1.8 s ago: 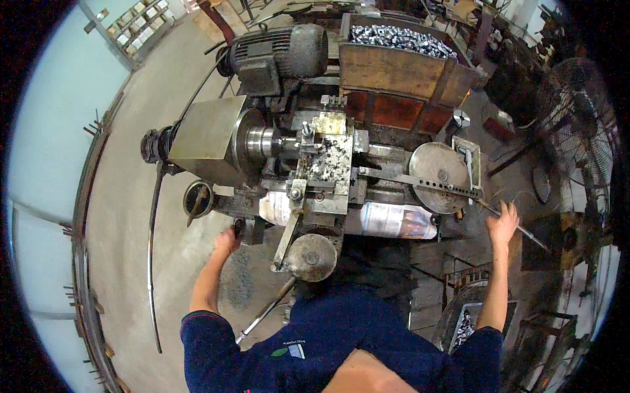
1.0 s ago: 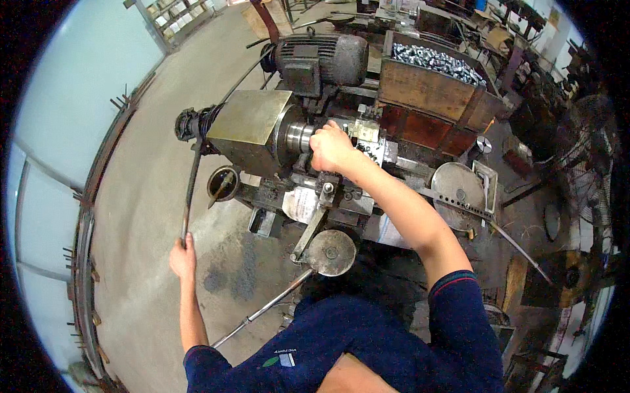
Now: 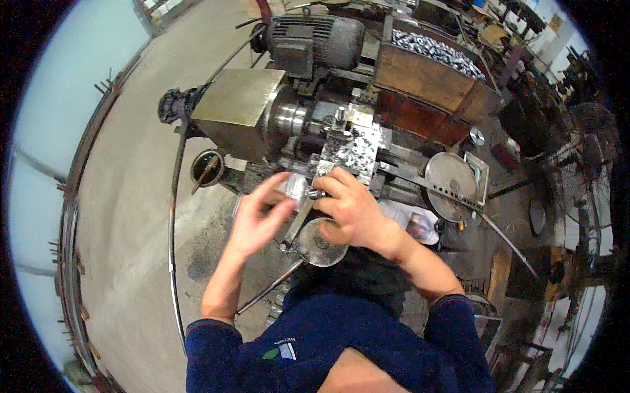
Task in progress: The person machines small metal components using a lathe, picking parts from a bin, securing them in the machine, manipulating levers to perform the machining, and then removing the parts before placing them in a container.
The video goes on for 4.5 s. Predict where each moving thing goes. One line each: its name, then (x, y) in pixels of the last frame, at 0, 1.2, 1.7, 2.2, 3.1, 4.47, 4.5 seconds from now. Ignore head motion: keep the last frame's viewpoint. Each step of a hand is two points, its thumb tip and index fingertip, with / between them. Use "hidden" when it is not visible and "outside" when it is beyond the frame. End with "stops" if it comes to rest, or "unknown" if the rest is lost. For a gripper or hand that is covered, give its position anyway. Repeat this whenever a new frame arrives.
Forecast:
small cylindrical metal part: (314, 195) (347, 215) (456, 83) hidden hidden hidden hidden
left hand: (288, 205)/(283, 177) (350, 209)/(358, 201) (247, 203)/(250, 191) (172, 192)/(167, 183) unknown
right hand: (327, 224)/(327, 208) (368, 246)/(356, 227) (462, 102)/(461, 89) (489, 170)/(493, 156) (457, 339)/(458, 339) (454, 332)/(453, 335) (456, 332)/(456, 335)

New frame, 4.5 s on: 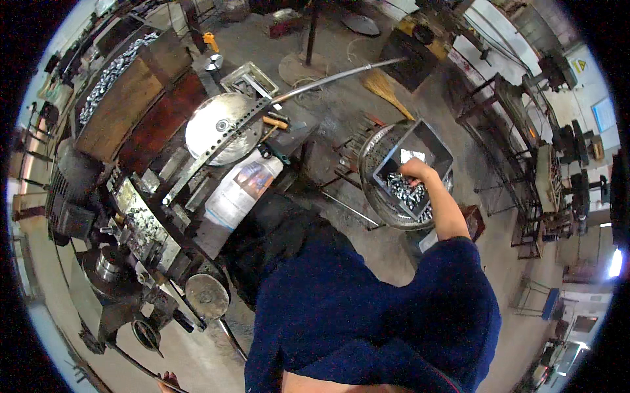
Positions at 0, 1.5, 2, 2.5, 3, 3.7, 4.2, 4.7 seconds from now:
long steel clamping lever: (150, 372) (177, 390) outside outside stops
steel feed lever on round disc: (340, 75) (340, 75) (340, 75) (334, 79) (336, 108) (326, 155) (342, 82) (343, 81)
small cylindrical metal part: (405, 176) (117, 251) stops
right hand: (404, 173)/(407, 175) (126, 264)/(122, 254) (128, 256)/(115, 252) (279, 108)/(270, 98) (351, 116)/(352, 105) (347, 172)/(352, 163) (336, 89)/(335, 71) (273, 122)/(259, 102)

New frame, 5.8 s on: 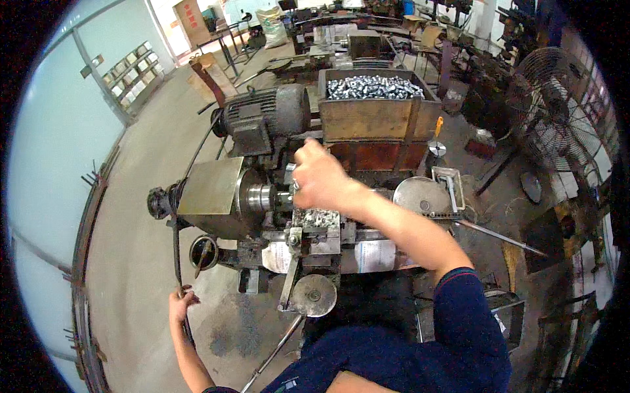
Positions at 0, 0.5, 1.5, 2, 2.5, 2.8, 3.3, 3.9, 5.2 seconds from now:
long steel clamping lever: (180, 290) (197, 278) (250, 269) (250, 269) (250, 269) (250, 269) (250, 269) (179, 300) (155, 293)
small cylindrical metal part: hidden hidden hidden hidden hidden (474, 329) (504, 319) (297, 188) (280, 192)
left hand: (191, 294)/(189, 291) (185, 280)/(187, 279) (184, 278)/(186, 278) (187, 277)/(189, 278) (189, 277)/(191, 279) (190, 276)/(191, 278) (181, 282)/(183, 282) (194, 300)/(186, 299) (160, 305)/(158, 305)
right hand: (304, 192)/(306, 178) (380, 205)/(382, 181) (481, 329)/(484, 330) (482, 327)/(486, 330) (483, 327)/(487, 330) (479, 327)/(485, 329) (501, 322)/(501, 321) (310, 216)/(302, 201) (276, 212)/(279, 201)

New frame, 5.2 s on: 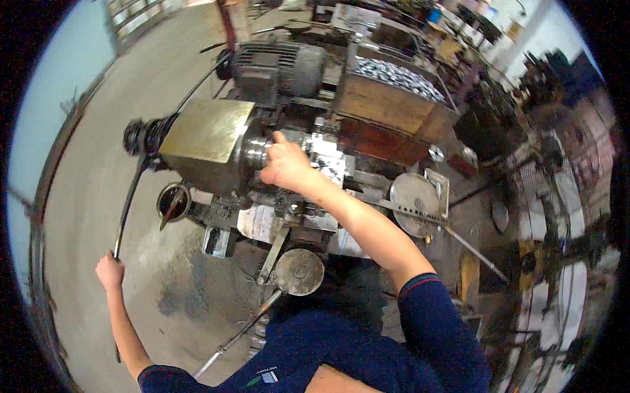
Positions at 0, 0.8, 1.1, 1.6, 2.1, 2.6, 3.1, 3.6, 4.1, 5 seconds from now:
long steel clamping lever: (116, 251) (139, 251) (139, 251) (139, 251) (139, 251) (139, 251) (139, 251) (144, 249) (139, 246) (152, 203)
steel feed lever on round disc: (477, 253) (476, 256) (472, 260) (425, 285) (444, 279) (474, 256) (480, 259) stops
small cylindrical metal part: (273, 153) (278, 157) (278, 157) (278, 157) (278, 157) (278, 157) (278, 152) (267, 153) (432, 73) hidden
left hand: (115, 260)/(113, 260) (200, 241)/(201, 233) (197, 247)/(192, 239) (196, 271)/(193, 265) (202, 242)/(195, 233) (212, 247)/(203, 239) (123, 219)/(119, 215) (152, 253)/(143, 254) (146, 247)/(146, 246) (158, 229)/(154, 219)
right hand: (270, 173)/(274, 163) (459, 253)/(462, 243) (470, 265)/(476, 259) (424, 311)/(432, 305) (450, 292)/(454, 290) (466, 253)/(473, 241) (290, 179)/(287, 168) (280, 174)/(283, 165) (421, 107)/(424, 87) (433, 332)/(433, 332)

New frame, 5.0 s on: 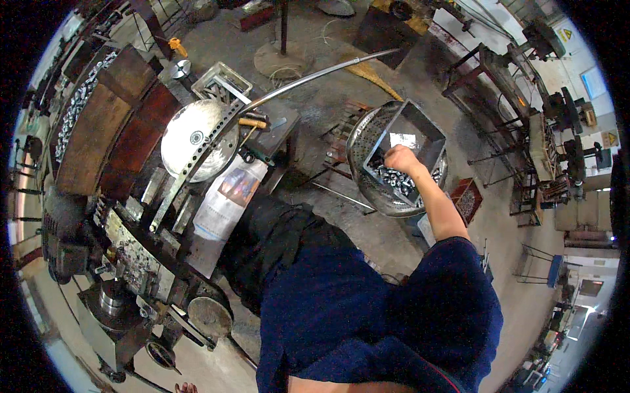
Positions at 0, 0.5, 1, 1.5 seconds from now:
long steel clamping lever: (153, 385) (153, 385) outside outside
small cylindrical metal part: hidden (383, 164) (298, 120) (111, 281)
left hand: (176, 388)/(172, 383) (173, 383)/(174, 378) (181, 387)/(183, 384) outside
right hand: (388, 160)/(388, 158) (382, 163)/(388, 161) (322, 146)/(303, 131) (133, 285)/(126, 279)

